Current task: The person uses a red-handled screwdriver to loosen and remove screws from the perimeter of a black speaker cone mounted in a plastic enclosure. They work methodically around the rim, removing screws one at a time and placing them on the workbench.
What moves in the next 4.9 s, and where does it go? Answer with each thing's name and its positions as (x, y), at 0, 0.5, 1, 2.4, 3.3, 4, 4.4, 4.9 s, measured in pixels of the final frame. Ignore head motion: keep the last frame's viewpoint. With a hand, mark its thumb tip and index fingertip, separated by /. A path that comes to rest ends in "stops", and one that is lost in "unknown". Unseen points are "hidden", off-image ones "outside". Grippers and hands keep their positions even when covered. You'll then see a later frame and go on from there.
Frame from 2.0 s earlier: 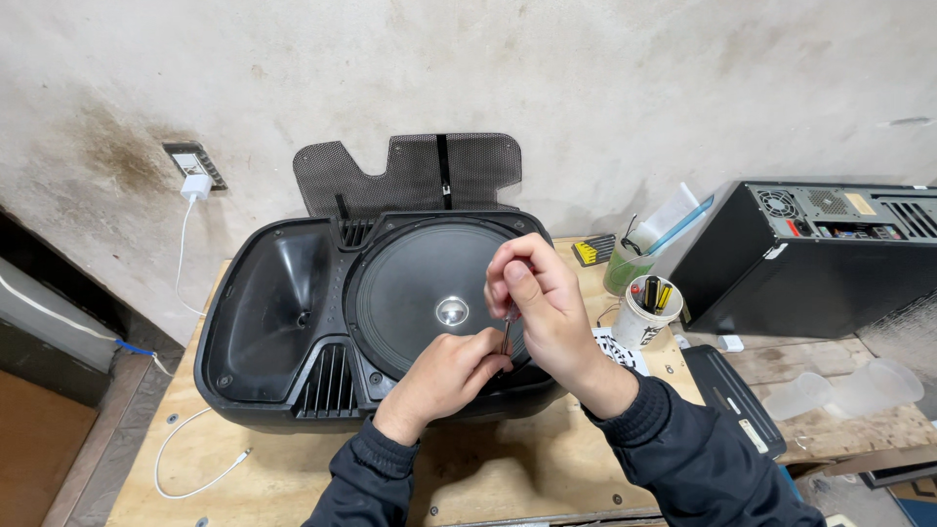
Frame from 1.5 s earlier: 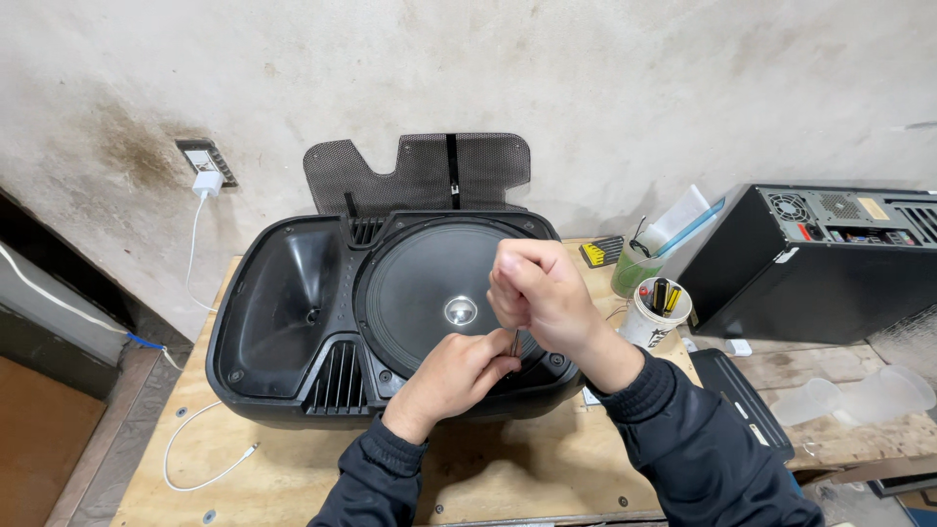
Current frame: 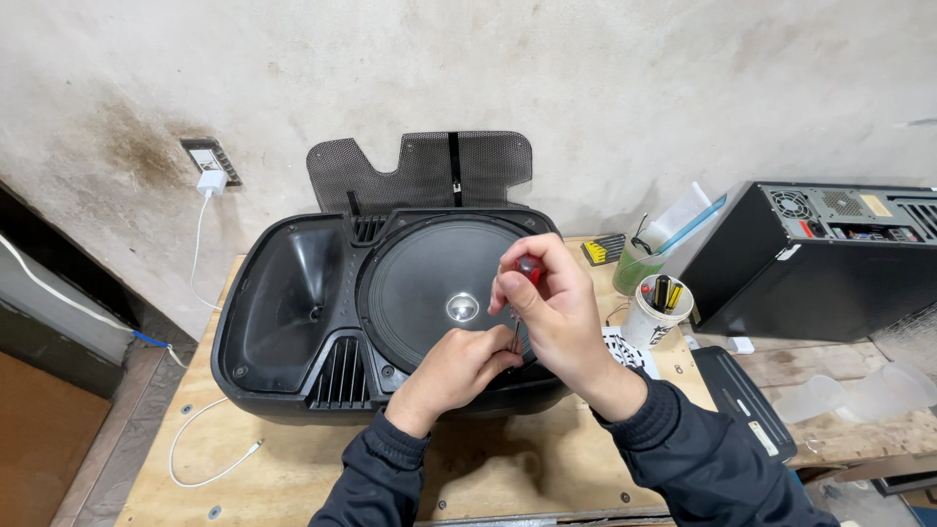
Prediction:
right hand: (510, 269)/(506, 261) (524, 248)/(508, 291) (512, 261)/(512, 257) (526, 276)/(488, 271) (512, 279)/(501, 231) (497, 289)/(513, 244) (505, 284)/(499, 237) (496, 284)/(502, 251)

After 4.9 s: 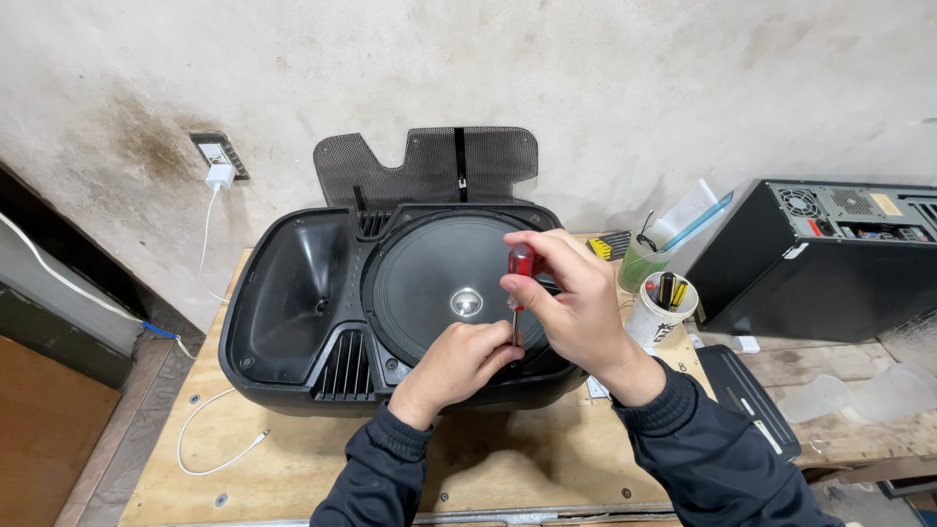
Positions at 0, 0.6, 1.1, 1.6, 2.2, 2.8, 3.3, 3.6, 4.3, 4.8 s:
right hand: (504, 276)/(510, 242) (500, 285)/(509, 242) (507, 276)/(504, 238) (506, 280)/(512, 241) (510, 277)/(515, 231) (507, 284)/(518, 237) (517, 276)/(517, 237) (526, 276)/(509, 225) (509, 279)/(522, 223) (508, 293)/(529, 240)

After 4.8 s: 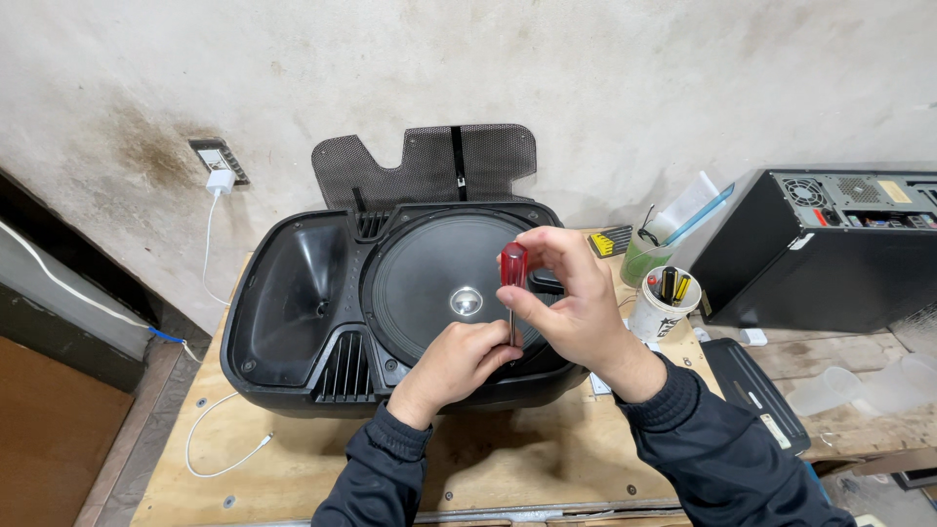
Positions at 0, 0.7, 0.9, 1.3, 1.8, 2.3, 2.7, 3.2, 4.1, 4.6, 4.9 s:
right hand: (504, 291)/(525, 238) (510, 284)/(503, 246) (505, 285)/(512, 243) (522, 271)/(512, 232) (507, 282)/(521, 242) (532, 276)/(522, 245) (515, 283)/(519, 243) (534, 277)/(544, 231) (515, 283)/(520, 237) (532, 273)/(517, 240) (525, 268)/(525, 229)

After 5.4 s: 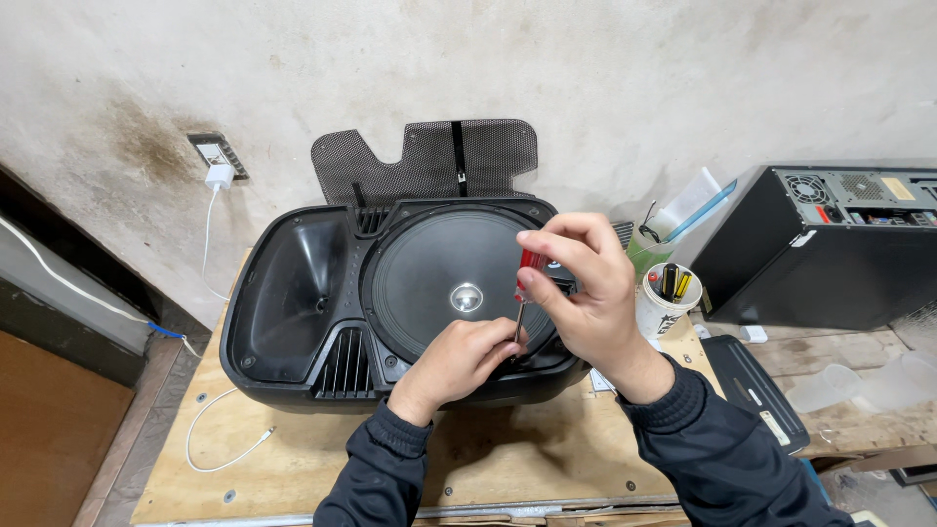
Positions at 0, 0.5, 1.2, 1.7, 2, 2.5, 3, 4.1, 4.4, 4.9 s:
red-handled screwdriver: (526, 284) (525, 284) (530, 282) (533, 283) (536, 282) (552, 276) (610, 267) (610, 255) (596, 235) (582, 227)
left hand: (522, 343)/(524, 343) (520, 344)/(521, 343) (520, 344)/(522, 340) (520, 344)/(527, 335) (520, 348)/(526, 338) (520, 354)/(516, 355) (496, 319)/(504, 313) (481, 464)/(479, 468) (489, 457)/(495, 448) (554, 288)/(553, 257)
right hand: (530, 265)/(528, 234) (522, 269)/(526, 231) (526, 264)/(528, 234) (549, 260)/(537, 234) (539, 259)/(537, 232) (565, 246)/(569, 219) (631, 242)/(650, 214) (633, 224)/(643, 205) (612, 203)/(615, 182) (582, 198)/(588, 172)

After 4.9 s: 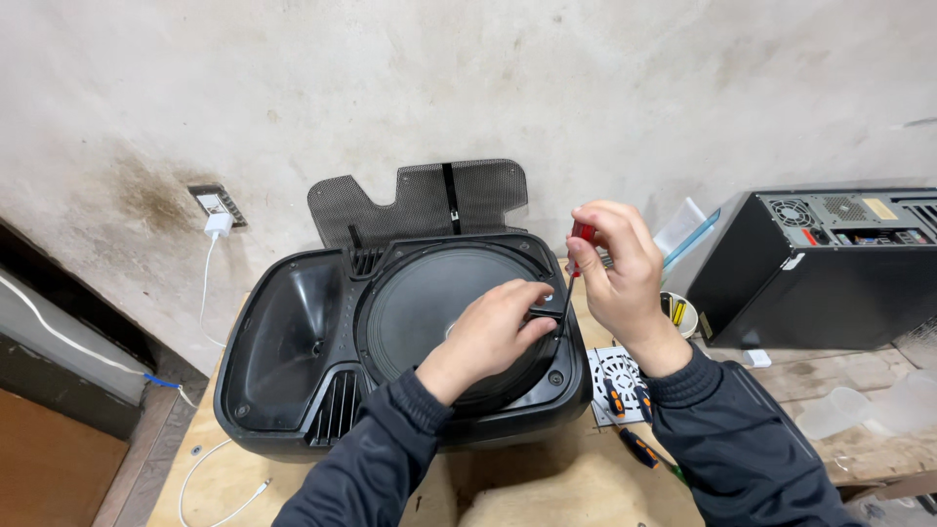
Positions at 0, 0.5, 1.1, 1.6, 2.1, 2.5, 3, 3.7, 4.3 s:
left hand: (553, 323)/(551, 292) (566, 312)/(559, 315) (564, 311)/(556, 315) (567, 318)/(561, 319) (567, 319)/(559, 321) stops
right hand: (573, 236)/(577, 211) (570, 230)/(574, 205) (571, 232)/(574, 209) (582, 239)/(582, 209) (561, 233)/(574, 226) (561, 239)/(566, 221) (552, 241)/(570, 225) (560, 250)/(561, 218) (558, 250)/(558, 225)

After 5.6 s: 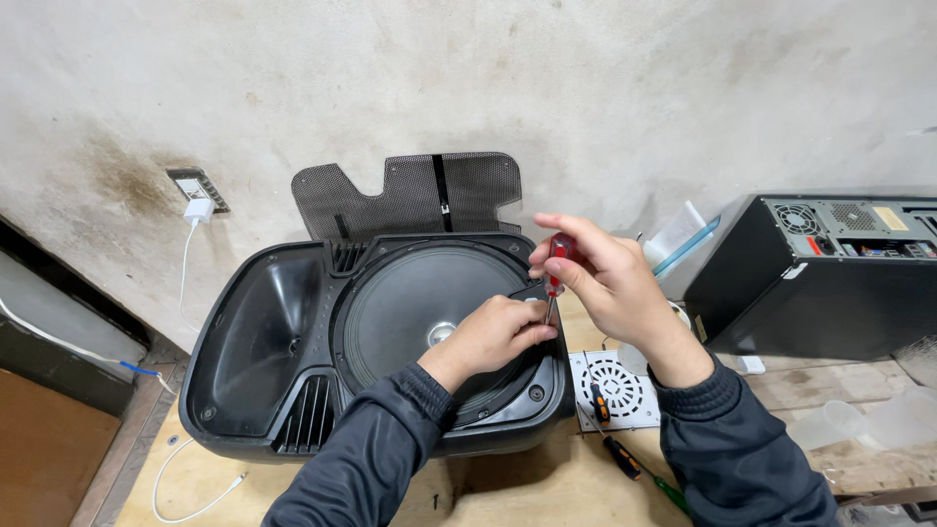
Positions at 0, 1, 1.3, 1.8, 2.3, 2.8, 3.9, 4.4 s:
right hand: (550, 258)/(536, 225) (552, 254)/(537, 223) (549, 259)/(562, 224) (545, 266)/(551, 231) (550, 263)/(550, 217) (553, 263)/(568, 227) (550, 269)/(565, 202) (543, 266)/(551, 222)

